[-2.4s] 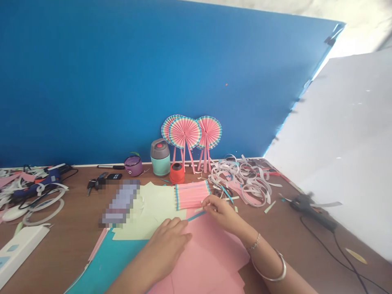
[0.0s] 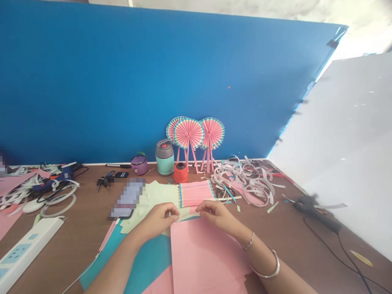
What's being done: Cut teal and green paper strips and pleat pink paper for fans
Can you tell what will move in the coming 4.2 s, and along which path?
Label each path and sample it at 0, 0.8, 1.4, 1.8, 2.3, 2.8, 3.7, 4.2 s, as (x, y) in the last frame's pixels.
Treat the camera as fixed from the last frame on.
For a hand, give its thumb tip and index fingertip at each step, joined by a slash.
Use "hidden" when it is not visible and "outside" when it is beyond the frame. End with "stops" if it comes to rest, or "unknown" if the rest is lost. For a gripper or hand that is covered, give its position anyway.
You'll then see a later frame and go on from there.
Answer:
left hand: (176, 217)/(178, 218) (173, 228)/(177, 217) (174, 220)/(174, 223) (173, 221)/(172, 227) (170, 221)/(171, 227) (169, 221)/(171, 226) (166, 221)/(171, 220) (174, 217)/(181, 217)
right hand: (202, 214)/(197, 214) (204, 216)/(204, 218) (203, 216)/(203, 219) (207, 219)/(206, 222) stops

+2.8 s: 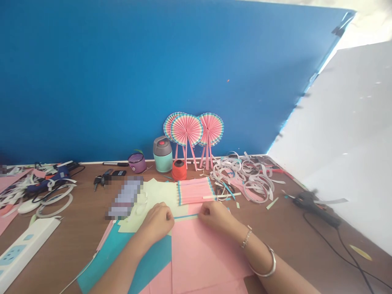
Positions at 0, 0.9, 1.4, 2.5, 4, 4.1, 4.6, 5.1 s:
left hand: (168, 219)/(169, 224) (164, 219)/(169, 218) (172, 215)/(179, 215) (175, 230)/(180, 223) (170, 217)/(171, 224) stops

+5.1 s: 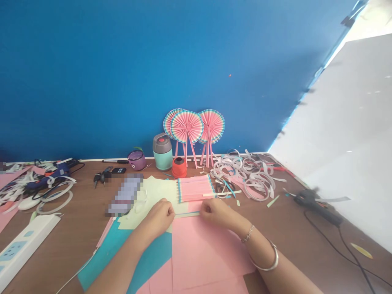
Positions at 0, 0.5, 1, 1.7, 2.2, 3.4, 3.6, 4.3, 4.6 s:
left hand: (168, 214)/(170, 220) (168, 215)/(174, 216) (168, 215)/(173, 219) (175, 221)/(183, 217) (176, 221)/(180, 221) (168, 216)/(169, 222) stops

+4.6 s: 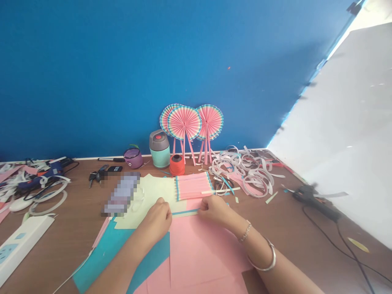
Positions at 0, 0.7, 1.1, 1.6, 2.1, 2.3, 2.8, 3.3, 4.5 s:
left hand: (165, 213)/(167, 221) (165, 213)/(170, 218) (179, 226)/(189, 215) (189, 237)/(194, 216) (193, 238)/(192, 217) (190, 239)/(192, 218) (190, 240)/(192, 219) (194, 240)/(199, 221) (194, 241)/(198, 222)
right hand: (207, 214)/(205, 216) (207, 214)/(205, 218) (206, 215)/(205, 217) (204, 212)/(205, 216) (212, 211)/(211, 215) (212, 210)/(208, 209) (214, 210)/(211, 207) stops

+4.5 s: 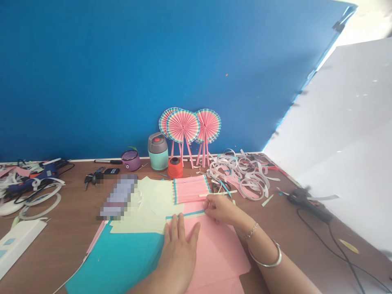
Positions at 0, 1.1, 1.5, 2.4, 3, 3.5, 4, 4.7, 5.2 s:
pink paper sheet with teal edge: (202, 247) (202, 247) (201, 246) (192, 246) (186, 249) stops
long pale green paper strip: (189, 216) (188, 217) (187, 216) (173, 218) (166, 226) stops
short pale green paper strip: (218, 194) (218, 194) (219, 191) (220, 191) (202, 211) (199, 215) stops
left hand: (191, 245)/(196, 225) (190, 244)/(195, 226) (190, 244)/(194, 225) (179, 242)/(197, 225) (185, 240)/(196, 232) (185, 238)/(197, 232) (187, 238)/(197, 231) stops
right hand: (213, 213)/(208, 211) (205, 208)/(216, 198) (214, 209)/(225, 199) (218, 190)/(214, 192) (209, 210)/(213, 213) (208, 212)/(211, 214) stops

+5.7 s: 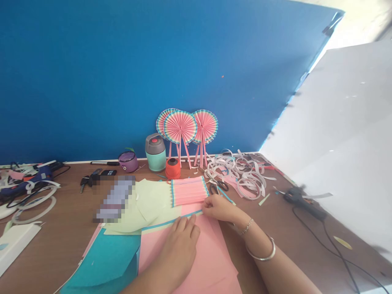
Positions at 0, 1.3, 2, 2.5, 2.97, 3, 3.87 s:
pink paper sheet with teal edge: (184, 252) (184, 252) (184, 252) (184, 248) (192, 245) (194, 241) (193, 230)
long pale green paper strip: (165, 227) (165, 227) (165, 227) (154, 230) (163, 237) (164, 237) (184, 252)
short pale green paper strip: (198, 214) (199, 213) (199, 212) (196, 215) (201, 228) (201, 230) (213, 266)
left hand: (190, 241)/(196, 232) (190, 241)/(196, 231) (188, 241)/(196, 230) (186, 233)/(188, 213) (181, 221)/(180, 224) (181, 218)/(179, 223) (167, 205)/(170, 194)
right hand: (207, 211)/(207, 215) (207, 211)/(211, 215) (209, 206)/(214, 208) (218, 187)/(211, 179) (213, 186)/(209, 177) (213, 185)/(209, 178) (208, 204)/(200, 207)

